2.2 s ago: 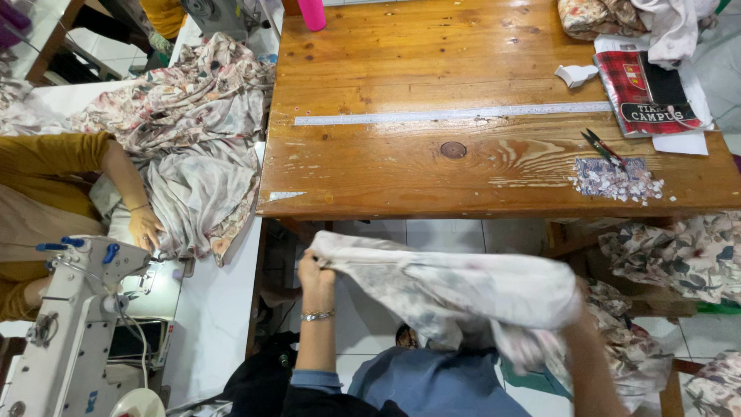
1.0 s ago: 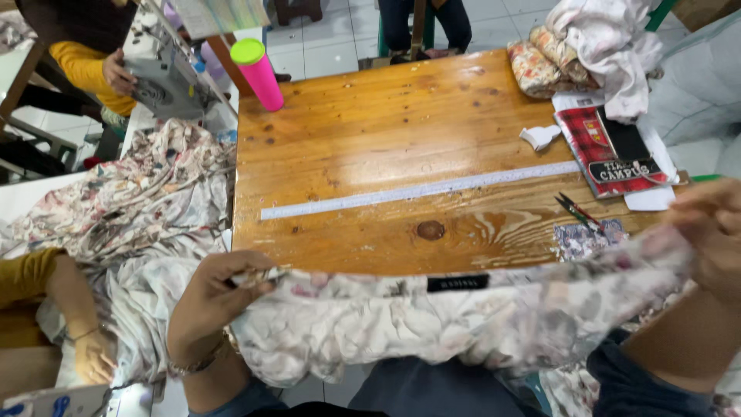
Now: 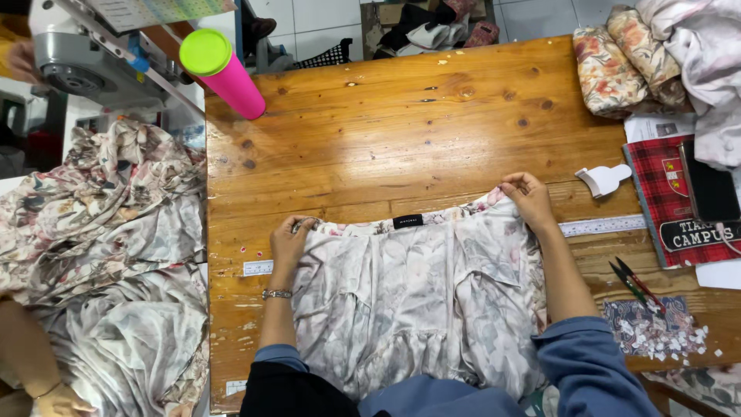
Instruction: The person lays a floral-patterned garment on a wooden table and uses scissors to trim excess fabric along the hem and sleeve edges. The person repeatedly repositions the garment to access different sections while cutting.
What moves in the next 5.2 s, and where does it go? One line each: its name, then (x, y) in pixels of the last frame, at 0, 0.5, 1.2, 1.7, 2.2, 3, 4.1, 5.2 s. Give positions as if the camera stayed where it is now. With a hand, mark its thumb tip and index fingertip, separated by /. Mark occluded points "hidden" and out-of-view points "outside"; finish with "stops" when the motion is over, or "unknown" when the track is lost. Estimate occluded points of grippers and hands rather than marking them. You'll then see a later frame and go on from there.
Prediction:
floral-patterned garment: (415, 299) (415, 299) (413, 302) (414, 304) (409, 305) (401, 305) (459, 352) (444, 358)
black thread snips (scissors): (636, 285) (636, 285) (636, 285) (645, 273) (420, 232) (465, 214) (421, 329) (450, 340)
left hand: (311, 217)/(310, 218) (316, 220)/(306, 217) (363, 224)/(365, 231) (360, 221)/(361, 226) (361, 222)/(362, 226) (309, 234)/(301, 232) (395, 336)/(398, 322) (387, 348)/(395, 333)
right hand: (504, 184)/(505, 178) (498, 189)/(501, 180) (613, 247)/(622, 228) (663, 299)/(668, 299) (416, 240)/(422, 231) (456, 228)/(457, 220) (429, 339)/(416, 320) (416, 327)/(414, 317)

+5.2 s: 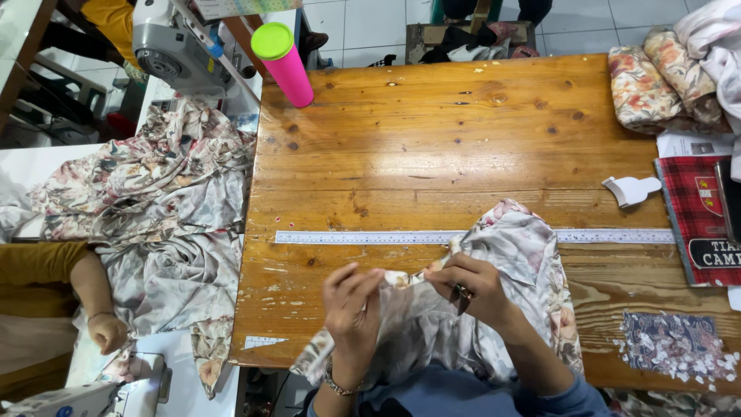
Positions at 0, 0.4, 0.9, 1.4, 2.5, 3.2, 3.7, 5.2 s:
floral-patterned garment: (452, 313) (450, 303) (430, 310) (445, 316) (422, 313) (439, 318) (431, 328) (412, 324)
black thread snips (scissors): (460, 297) (437, 342) (493, 284) (490, 303) (504, 316) (539, 341) (539, 316) (504, 294)
left hand: (400, 299)/(408, 286) (401, 300)/(409, 298) (350, 283)/(348, 280) (425, 269)/(437, 279) (453, 285)/(473, 300) (447, 267)/(458, 272) (481, 296)/(489, 300) (476, 300)/(478, 296)
right hand: (429, 282)/(428, 271) (425, 299)/(424, 296) (483, 258)/(492, 258) (485, 273)/(495, 279) (508, 289)/(518, 291) (528, 303)/(539, 300) (515, 306)/(518, 295) (514, 307)/(517, 283)

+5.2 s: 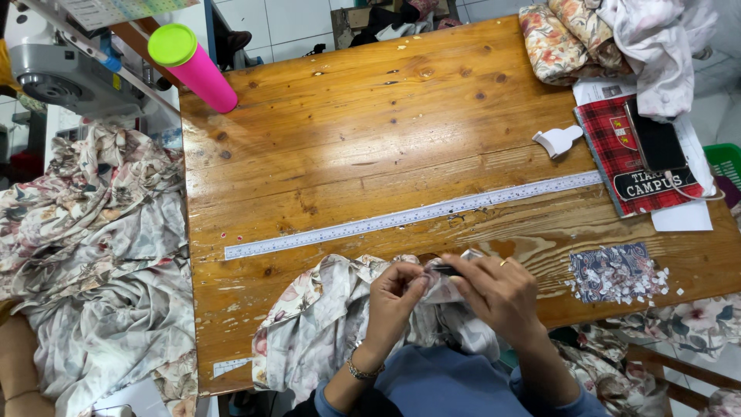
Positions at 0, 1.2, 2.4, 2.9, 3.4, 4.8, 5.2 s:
floral-patterned garment: (365, 319) (357, 319) (347, 318) (356, 316) (348, 322) (351, 323) (354, 319)
black thread snips (scissors): (445, 270) hidden (476, 272) (483, 291) (492, 312) (528, 284) (510, 246)
left hand: (423, 281)/(424, 277) (417, 275)/(414, 268) (438, 294)/(431, 279) (410, 280)/(403, 268) (395, 278)/(394, 270) (405, 288)/(404, 279) (410, 288)/(416, 281)
right hand: (456, 279)/(454, 256) (447, 292)/(441, 278) (470, 282)/(460, 295) (500, 294)/(487, 297) (455, 289)/(453, 278) (485, 279)/(476, 283) (493, 253)/(487, 249)

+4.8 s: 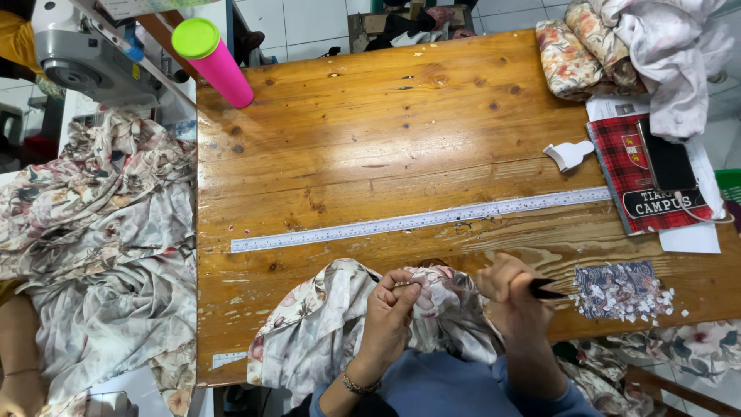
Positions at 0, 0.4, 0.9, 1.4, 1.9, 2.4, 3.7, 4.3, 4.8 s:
floral-patterned garment: (359, 319) (361, 315) (363, 317) (364, 316) (364, 317) (364, 317) (388, 303) outside outside
black thread snips (scissors): (542, 290) (525, 251) (471, 295) (470, 289) (465, 288) (471, 291) (535, 197) stops
left hand: (415, 287)/(414, 278) (420, 287)/(426, 281) (440, 296)/(441, 289) (428, 279)/(425, 274) (436, 284)/(434, 278) (438, 286)/(439, 280) (315, 285)/(294, 272) (195, 370)/(201, 354) outside
right hand: (499, 282)/(489, 286) (508, 256)/(502, 253) (457, 289)/(458, 285) (459, 297)/(465, 272) (457, 293)/(464, 276) (460, 292)/(465, 273) (456, 220)/(471, 216) outside outside

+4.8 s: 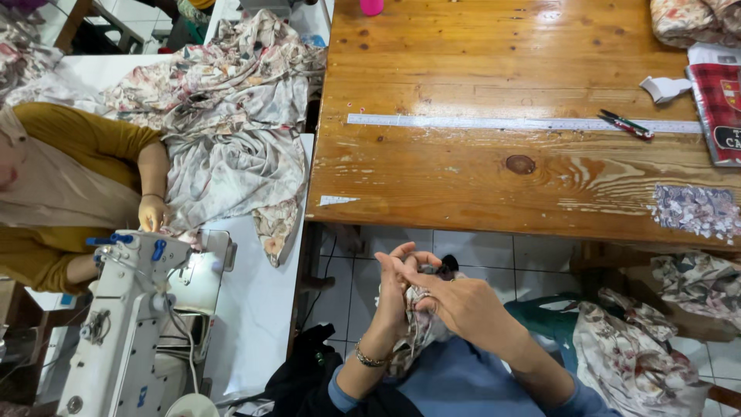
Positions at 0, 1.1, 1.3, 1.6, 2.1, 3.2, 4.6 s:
floral-patterned garment: (419, 324) (434, 280) (448, 283) (445, 286) (447, 249) (517, 184) (487, 144)
left hand: (377, 253)/(415, 245) (408, 314)/(410, 290) (422, 311)/(426, 299) (417, 278)/(411, 259) (329, 201)/(330, 198) (364, 101)/(365, 92) (577, 126)/(580, 100)
right hand: (421, 306)/(411, 276) (449, 281)/(453, 274) (486, 270)/(493, 266) (480, 259)/(484, 257) (573, 261)/(572, 252) (683, 216)/(680, 201) (590, 116)/(595, 114)

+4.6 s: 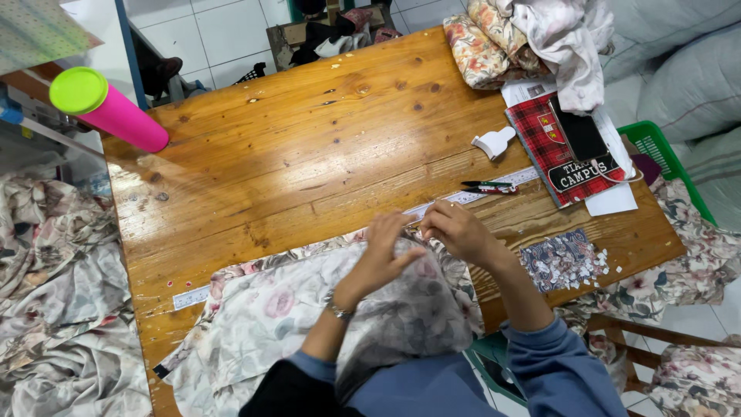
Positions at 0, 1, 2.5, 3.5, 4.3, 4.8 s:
floral-patterned garment: (330, 313) (318, 322) (312, 332) (320, 325) (371, 371) outside
black thread snips (scissors): (489, 186) (420, 260) (523, 215) stops
left hand: (417, 255)/(409, 222) (377, 240)/(392, 245) outside (403, 251)/(410, 231) (236, 359)/(239, 351) outside
right hand: (427, 234)/(432, 228) (421, 278)/(439, 258) (521, 225)/(539, 210) (449, 226)/(461, 220) (562, 256)/(565, 245) (571, 293)/(575, 289)

